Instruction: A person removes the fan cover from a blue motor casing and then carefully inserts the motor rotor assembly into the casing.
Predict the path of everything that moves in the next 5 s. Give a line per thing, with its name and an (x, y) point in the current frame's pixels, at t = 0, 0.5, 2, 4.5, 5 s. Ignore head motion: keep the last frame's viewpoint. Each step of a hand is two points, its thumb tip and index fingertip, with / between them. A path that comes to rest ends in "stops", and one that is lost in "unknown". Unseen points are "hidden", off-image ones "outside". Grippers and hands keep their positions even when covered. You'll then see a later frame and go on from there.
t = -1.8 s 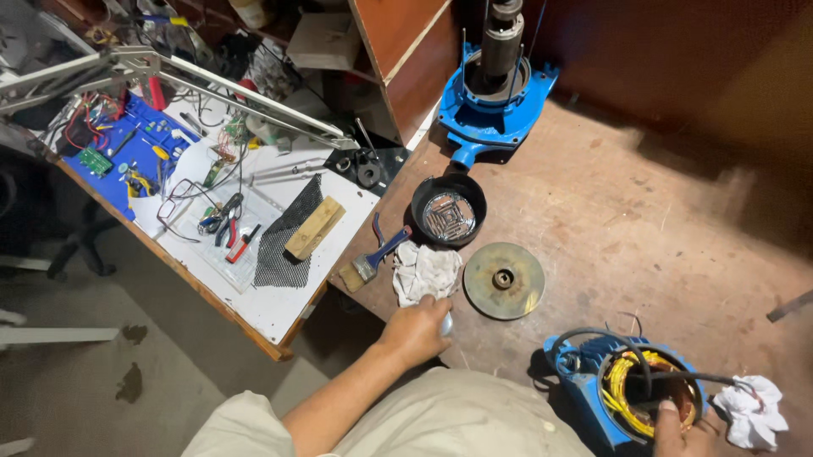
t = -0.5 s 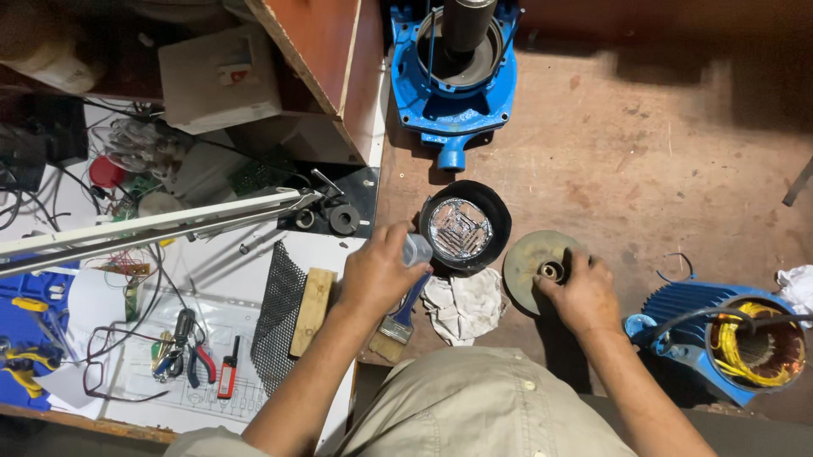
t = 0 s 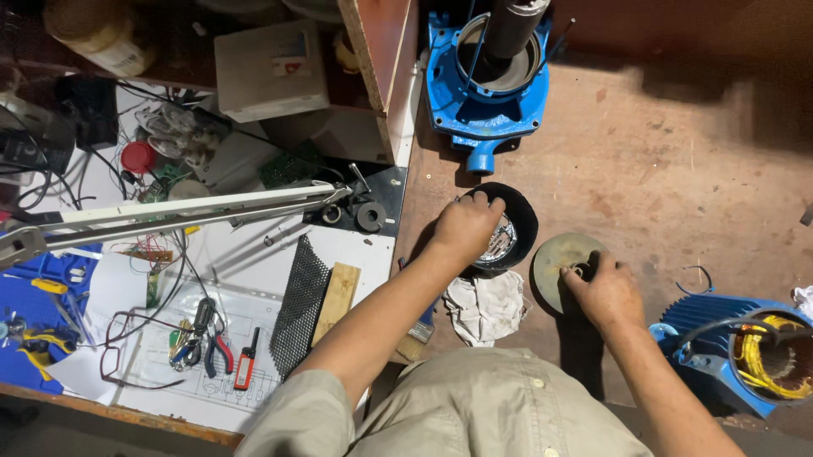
small translucent plastic cup: (460, 233) (478, 216) hidden hidden hidden
brass impeller disc: (572, 272) (525, 244) (512, 245) stops
blue motor casing with yellow windings: (739, 353) (739, 353) (739, 353) (776, 397) (789, 380)
dark sandpaper strip: (807, 215) (807, 215) (807, 215) (796, 207) (811, 309)
left hand: (490, 228)/(502, 205) (449, 240)/(430, 226) (503, 255)/(497, 233) (763, 226)/(753, 226) (771, 337)/(768, 337)
right hand: (566, 277)/(601, 270) (515, 260)/(552, 227) outside (800, 419)/(778, 405) outside/(798, 385)

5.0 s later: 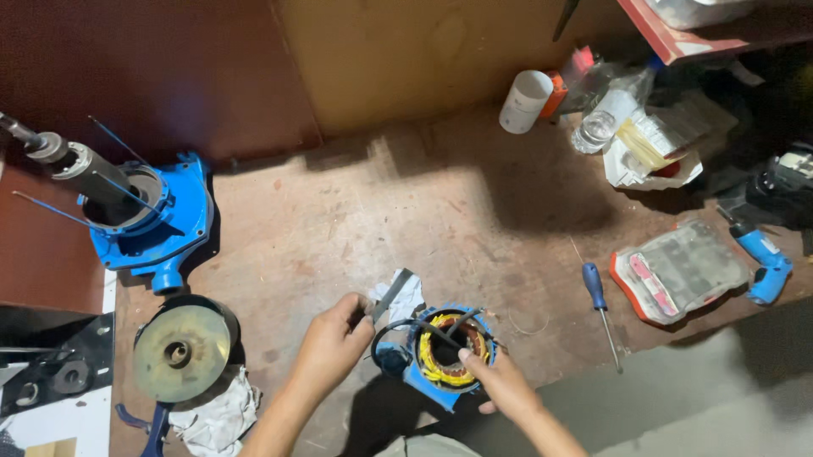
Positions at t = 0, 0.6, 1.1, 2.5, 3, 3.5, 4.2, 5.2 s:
dark sandpaper strip: (390, 296) (473, 281) (555, 266) hidden hidden hidden (687, 402) hidden
white plastic jar: (525, 103) (520, 101) (494, 134) (588, 329) (573, 330) (570, 330) (601, 353) (623, 379)
white jar lid: (533, 85) (541, 76) (526, 104) (730, 339) (720, 348) (684, 334) (594, 308) (682, 288)
right hand: (465, 357)/(478, 348) (522, 124)/(541, 82) (527, 145)/(518, 90) (701, 404)/(685, 338) (716, 387)/(669, 323) (678, 367)/(629, 310) (623, 315)/(534, 304) (605, 339)/(552, 347)

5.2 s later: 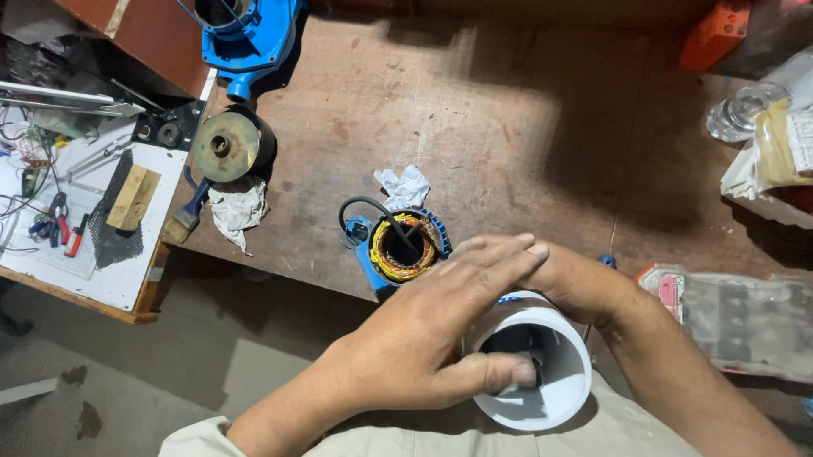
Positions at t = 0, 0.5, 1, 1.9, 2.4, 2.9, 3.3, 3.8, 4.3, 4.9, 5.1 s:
brass impeller disc: (225, 146) (225, 146) (225, 146) (225, 146) (225, 146) (225, 146) (225, 146) (228, 150) (119, 145) (306, 133) (311, 131)
white plastic jar: (527, 359) (552, 302) (536, 293) hidden hidden hidden hidden hidden hidden hidden hidden
white jar lid: (567, 276) (620, 291) (573, 274) hidden hidden hidden hidden hidden hidden hidden hidden
left hand: (529, 382)/(543, 260) (535, 361)/(554, 255) (549, 315)/(544, 249) (389, 290)/(392, 282) (362, 286)/(366, 276) (252, 304)/(261, 294) (171, 269)/(189, 262) (173, 253)/(187, 250) (144, 162)/(183, 160) (177, 39)/(202, 42) (188, 19)/(203, 19)
right hand: (481, 292)/(445, 278) (614, 350)/(596, 265) (540, 318)/(534, 234) unknown

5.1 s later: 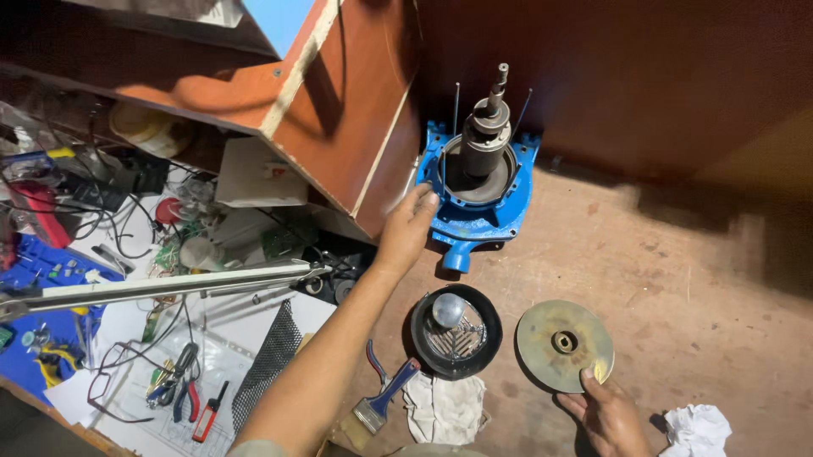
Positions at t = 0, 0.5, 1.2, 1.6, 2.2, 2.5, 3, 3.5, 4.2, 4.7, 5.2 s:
brass impeller disc: (565, 345) (548, 249) (548, 249) (548, 249) (548, 249) (548, 249) (548, 249) (548, 249) (570, 316) (473, 196) (447, 190)
rotor assembly with blue end bracket: (479, 168) (479, 168) (484, 167) (485, 169) (483, 168) (480, 169) (534, 178) (662, 255) (655, 252) stops
left hand: (435, 200)/(433, 187) (433, 170)/(426, 167) (446, 153)/(439, 147) (441, 174)/(444, 163) (448, 185)/(459, 194) (437, 184)/(452, 190) (514, 197)/(519, 218) (666, 250)/(668, 262) (567, 359)/(572, 358) (473, 239)/(465, 214) (451, 217)/(439, 199)
right hand: (587, 373)/(578, 367) (527, 195)/(541, 184) (502, 173)/(517, 152) (521, 171)/(529, 151) (532, 146)/(516, 161) (543, 158)/(527, 176) (635, 203)/(631, 222) (741, 274)/(739, 263) (726, 241)/(725, 234) (733, 330)/(722, 323) (517, 262)/(524, 255)

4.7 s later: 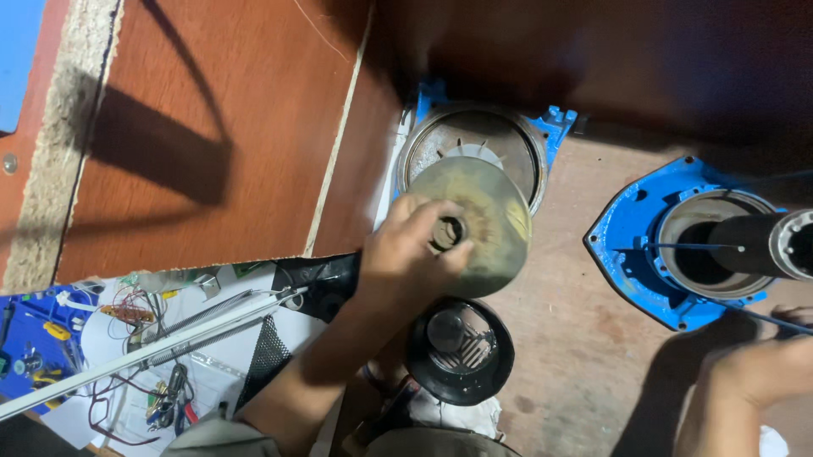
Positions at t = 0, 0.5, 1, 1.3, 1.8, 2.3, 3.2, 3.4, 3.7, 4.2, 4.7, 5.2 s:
brass impeller disc: (460, 228) (429, 198) (463, 174) (477, 172) (508, 164) stops
rotor assembly with blue end bracket: (714, 244) (714, 244) (714, 244) (714, 244) (714, 244) (714, 244) (714, 244) (717, 236) (718, 237) (715, 243) (614, 239) (483, 161)
white plastic fan wheel: (473, 152) (473, 152) (582, 181) (572, 237) (453, 172) (466, 167) stops
left hand: (469, 256)/(457, 219) (440, 215)/(423, 191) (476, 183)/(464, 174) (475, 185)/(475, 167) (443, 191)/(433, 166) (456, 205)/(450, 169) (646, 271)/(643, 228) (663, 233)/(674, 199) (650, 225)/(650, 216) (686, 252)/(686, 266) (580, 281)/(585, 286) (425, 188)/(436, 188)
right hand: (810, 328)/(794, 318) (530, 263)/(538, 253) (608, 232)/(627, 243) (600, 286)/(615, 298) (493, 200)/(507, 197) (504, 193)/(515, 190) (770, 353)/(768, 364) (741, 308)/(784, 283) outside (782, 237)/(786, 211) (690, 218)/(687, 248) (542, 119)/(557, 115)

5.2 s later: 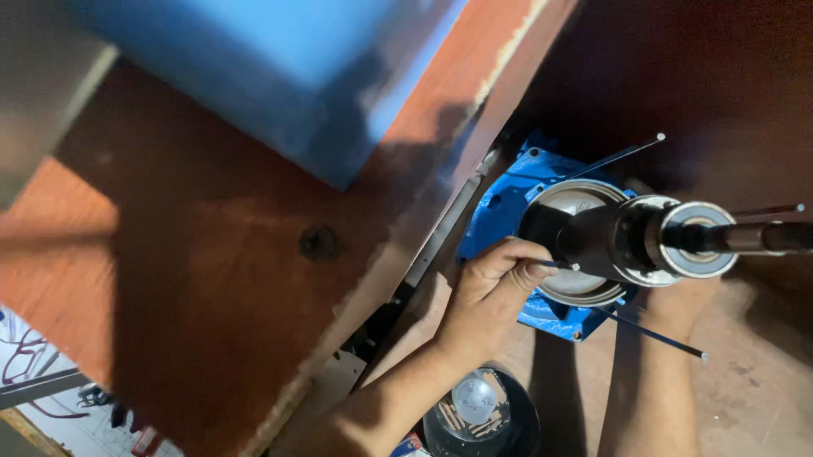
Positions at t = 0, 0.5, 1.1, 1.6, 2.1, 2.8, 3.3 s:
rotor assembly with blue end bracket: (582, 244) (591, 240) (712, 394) (692, 407) (684, 402) (678, 393) (673, 390)
white plastic fan wheel: (557, 241) (557, 241) (557, 241) (557, 241) (568, 247) (573, 313) hidden
left hand: (546, 270)/(555, 272) (560, 266)/(567, 265) (721, 453)/(718, 456) (691, 431)/(688, 434) (581, 301)/(587, 250) (560, 357)/(587, 276) (554, 456)/(598, 416)
right hand: (653, 221)/(664, 221) (668, 210)/(671, 212) (809, 397)/outside (756, 441)/(766, 435) (773, 429)/(765, 420) (764, 418)/(759, 401) (739, 419)/(752, 401)

